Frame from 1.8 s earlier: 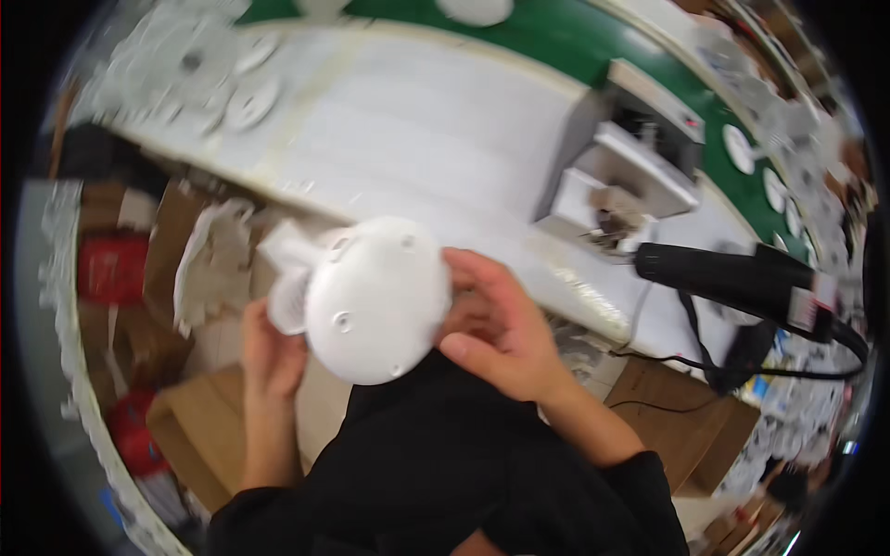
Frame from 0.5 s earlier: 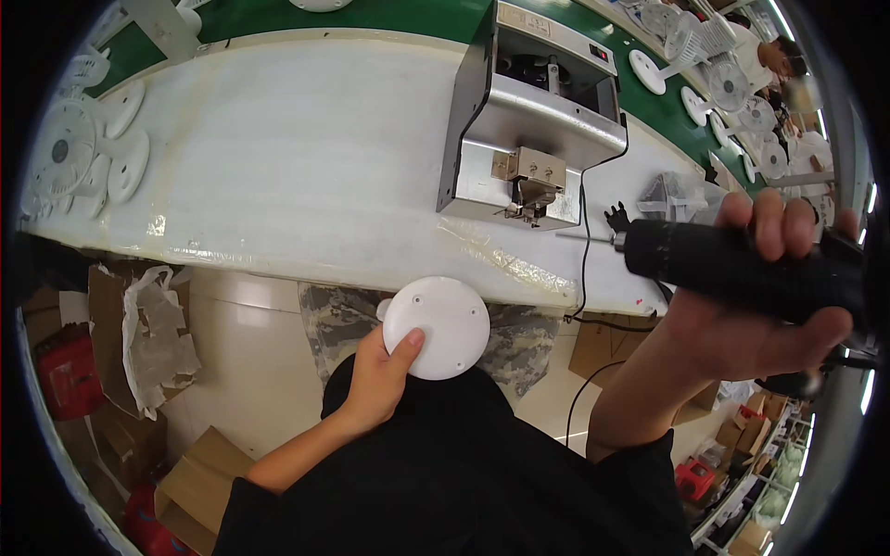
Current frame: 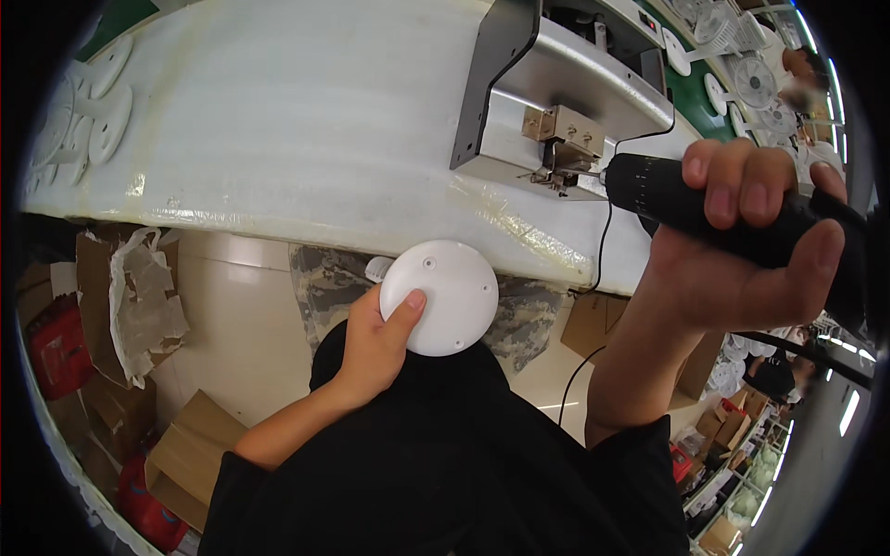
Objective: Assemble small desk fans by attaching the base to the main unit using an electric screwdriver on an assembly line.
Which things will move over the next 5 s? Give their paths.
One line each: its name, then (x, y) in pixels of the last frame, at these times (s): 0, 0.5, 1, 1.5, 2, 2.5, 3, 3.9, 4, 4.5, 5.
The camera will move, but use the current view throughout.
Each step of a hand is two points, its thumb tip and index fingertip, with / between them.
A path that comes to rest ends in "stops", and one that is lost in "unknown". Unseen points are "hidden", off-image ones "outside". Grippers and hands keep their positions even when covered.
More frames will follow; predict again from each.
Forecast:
white desk fan: (435, 297) (447, 293) (451, 293) (448, 293) (445, 297) (460, 287) (465, 285) (445, 279) (457, 275) (463, 277) (468, 276)
black electric screwdriver: (744, 222) (655, 312) (608, 332) (637, 366) (731, 217) (641, 285) (581, 292) (731, 223) (706, 248) (620, 254) (544, 267)
left hand: (414, 296)/(423, 285) (430, 288)/(438, 278) (437, 294)/(444, 284) (433, 296)/(435, 278) (436, 300)/(430, 282) (454, 285)/(442, 272) (465, 289)/(453, 275) (439, 289)/(440, 275) (445, 288)/(442, 276) (457, 284)/(451, 277) (464, 288)/(456, 274)
right hand: (825, 256)/(820, 155) (751, 387)/(757, 223) (667, 425)/(675, 305) (655, 472)/(752, 264) (846, 276)/(816, 163) (769, 360)/(763, 200) (708, 377)/(661, 229) (856, 280)/(836, 129) (838, 317)/(812, 162) (782, 346)/(738, 154) (703, 363)/(632, 189)

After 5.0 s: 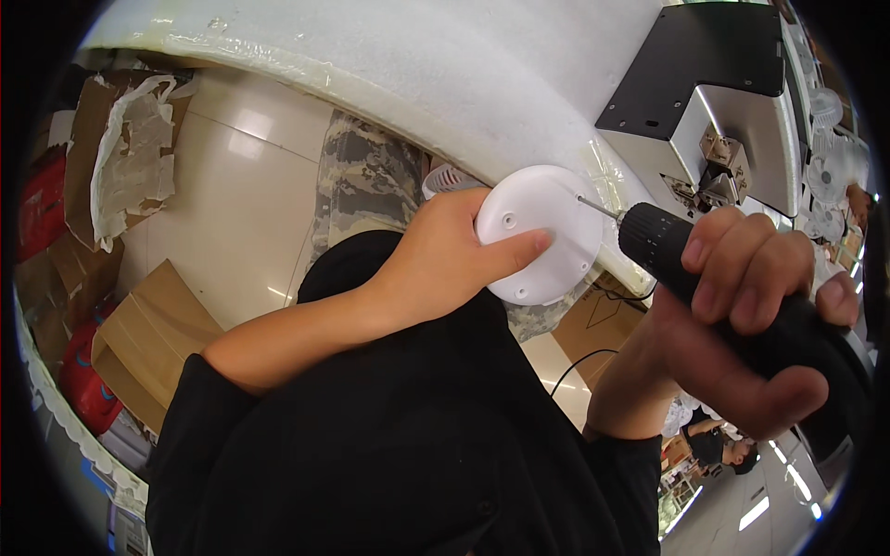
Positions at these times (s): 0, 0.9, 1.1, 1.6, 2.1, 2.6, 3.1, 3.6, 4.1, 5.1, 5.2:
white desk fan: (535, 234) (501, 226) (497, 221) (497, 222) (525, 220) (541, 231) (550, 222) (468, 247) (410, 277) (418, 279) (412, 289)
black electric screwdriver: (751, 317) (815, 346) (821, 329) (818, 331) (776, 317) (761, 267) (799, 333) (812, 275) (791, 345) stops
left hand: (532, 247)/(518, 224) (482, 251)/(481, 223) (478, 244)/(479, 212) (474, 239)/(474, 216) (499, 229)/(495, 223) (518, 232)/(501, 239) (519, 226)/(504, 234) (360, 159)/(426, 177) (324, 215)/(379, 230) (315, 200)/(368, 235) (324, 209)/(368, 255)

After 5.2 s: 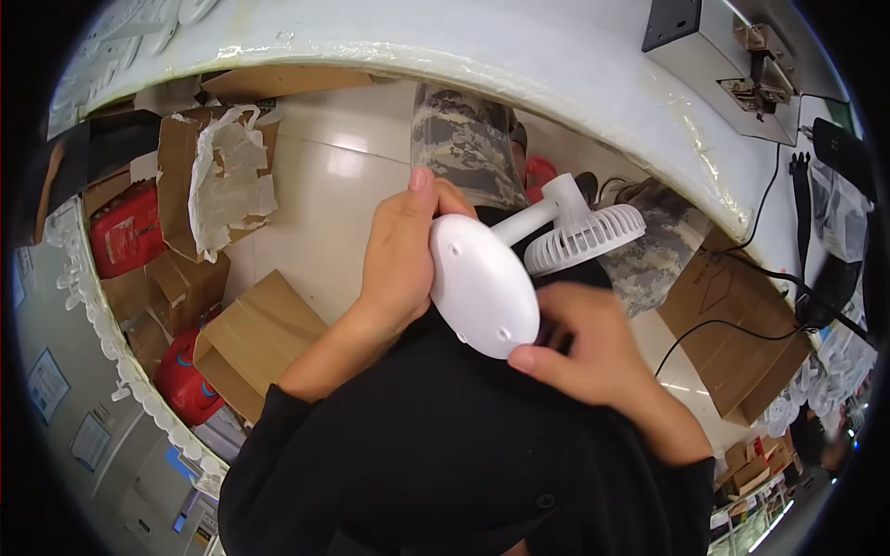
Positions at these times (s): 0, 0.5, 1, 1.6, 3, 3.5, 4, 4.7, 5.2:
white desk fan: (521, 257) (540, 257) (411, 28) hidden hidden hidden hidden hidden hidden
white desk fan: hidden hidden hidden hidden outside (627, 188) (620, 188) (611, 180) (623, 174)
left hand: (427, 177)/(474, 219) (476, 245)/(480, 275) unknown
right hand: (497, 357)/(519, 332) (471, 340)/(508, 319) (588, 359)/(610, 347) (672, 200)/(677, 215) (677, 234)/(646, 134) (637, 234)/(638, 176) (834, 296)/(847, 256) unknown

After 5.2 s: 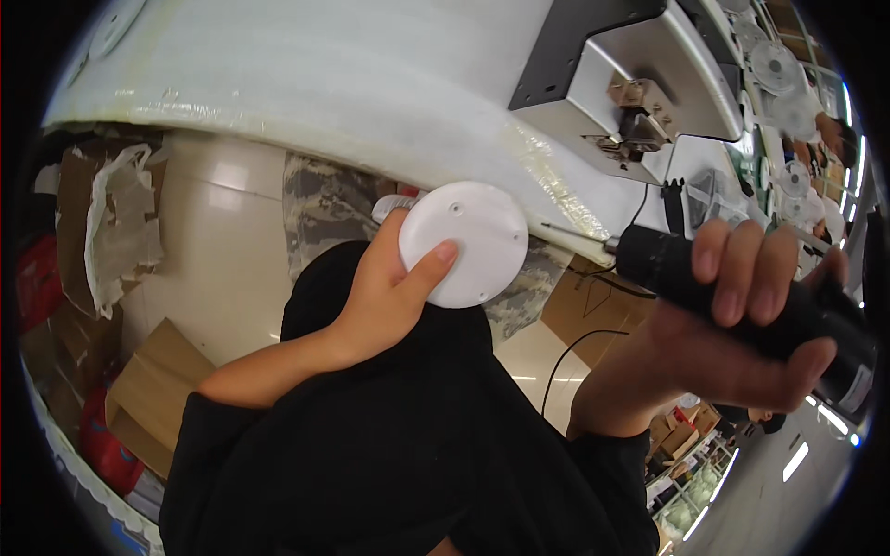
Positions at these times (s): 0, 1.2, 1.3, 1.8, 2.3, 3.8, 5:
white desk fan: (460, 243) (462, 231) (477, 231) (454, 243) (460, 230) (448, 223) (440, 216)
black electric screwdriver: (751, 303) (718, 300) (750, 278) (801, 255) (722, 267) (791, 253) (666, 224)
left hand: (444, 247)/(438, 220) (448, 229)/(434, 211) (452, 230)/(437, 209) (449, 261)/(431, 217) (453, 238)/(441, 210) (418, 235)/(424, 221) (449, 225)/(439, 210)
right hand: (812, 385)/(843, 240) (724, 366)/(768, 195) (755, 352)/(782, 174) (839, 324)/(857, 226) (788, 362)/(816, 210) (836, 312)/(855, 208) (767, 317)/(756, 119)

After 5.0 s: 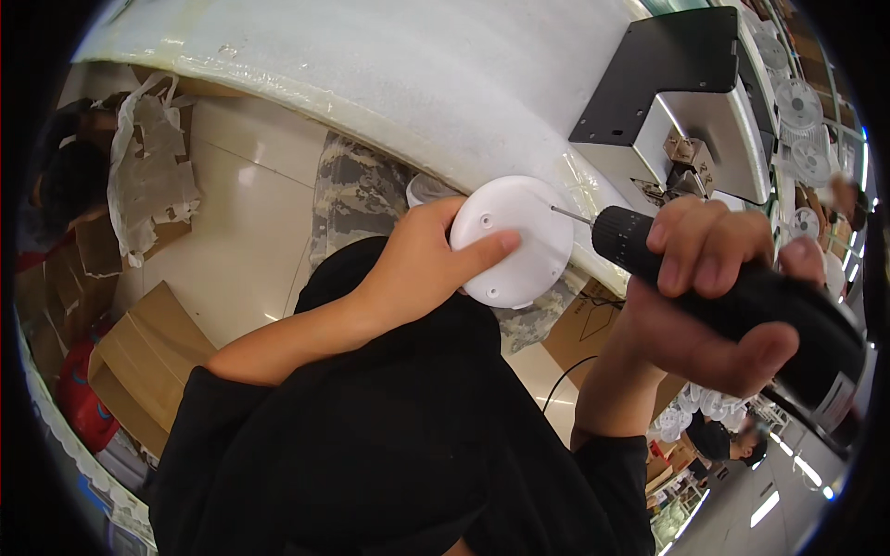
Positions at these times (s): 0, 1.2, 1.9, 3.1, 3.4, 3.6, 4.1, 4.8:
white desk fan: (508, 240) (486, 236) (504, 230) (487, 224) (456, 252) (461, 290) (454, 310) (461, 311)
black electric screwdriver: (730, 303) (804, 324) (746, 274) (777, 348) (773, 272) (723, 227) stops
left hand: (500, 246)/(485, 226) (457, 242)/(460, 221) (484, 224)/(477, 232) (459, 211)/(461, 214) (379, 183)/(423, 185) (370, 210)/(411, 228) (379, 310)/(418, 310) (434, 301)/(411, 320)
right hand: (781, 384)/(812, 238) (835, 386)/(862, 300) (810, 372)/(840, 210) (795, 435)/(857, 278) (802, 313)/(812, 232) (770, 357)/(795, 303) (448, 358)/(473, 361) (397, 371)/(434, 365)

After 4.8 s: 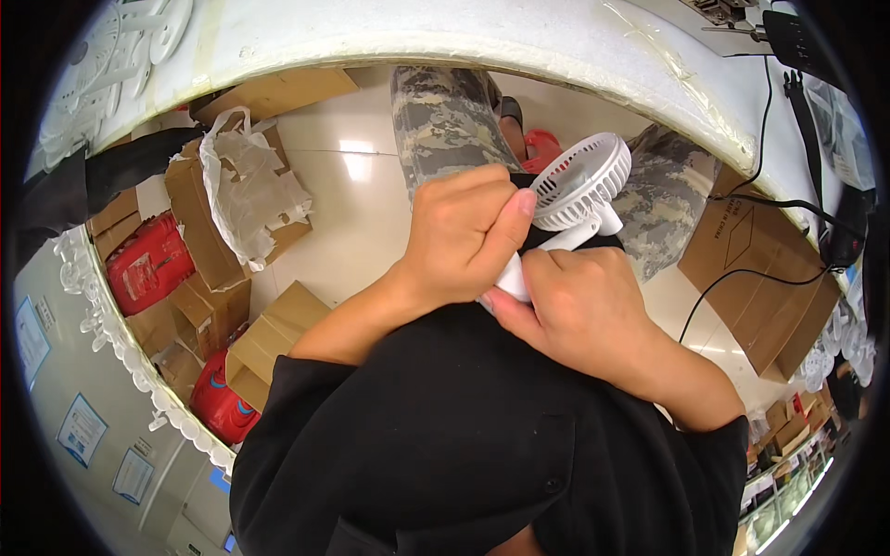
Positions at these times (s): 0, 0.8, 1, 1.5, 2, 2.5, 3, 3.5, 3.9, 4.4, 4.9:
white desk fan: (563, 220) (576, 208) (583, 205) (554, 213) (568, 198) (555, 227) (546, 222) hidden hidden hidden hidden
left hand: (526, 210)/(507, 239) (477, 206)/(499, 246) (494, 205)/(502, 246) (476, 180)/(485, 217) (523, 165)/(519, 197) (459, 177)/(500, 238) (493, 167)/(492, 226) unknown
right hand: (498, 300)/(545, 291) (517, 301)/(550, 278) (509, 296)/(542, 274) (508, 292)/(533, 269) (515, 265)/(537, 244) (509, 296)/(538, 269) (483, 298)/(519, 273) (650, 183)/(664, 189) (617, 133)/(629, 140) (614, 126)/(624, 131) (606, 131)/(614, 138)

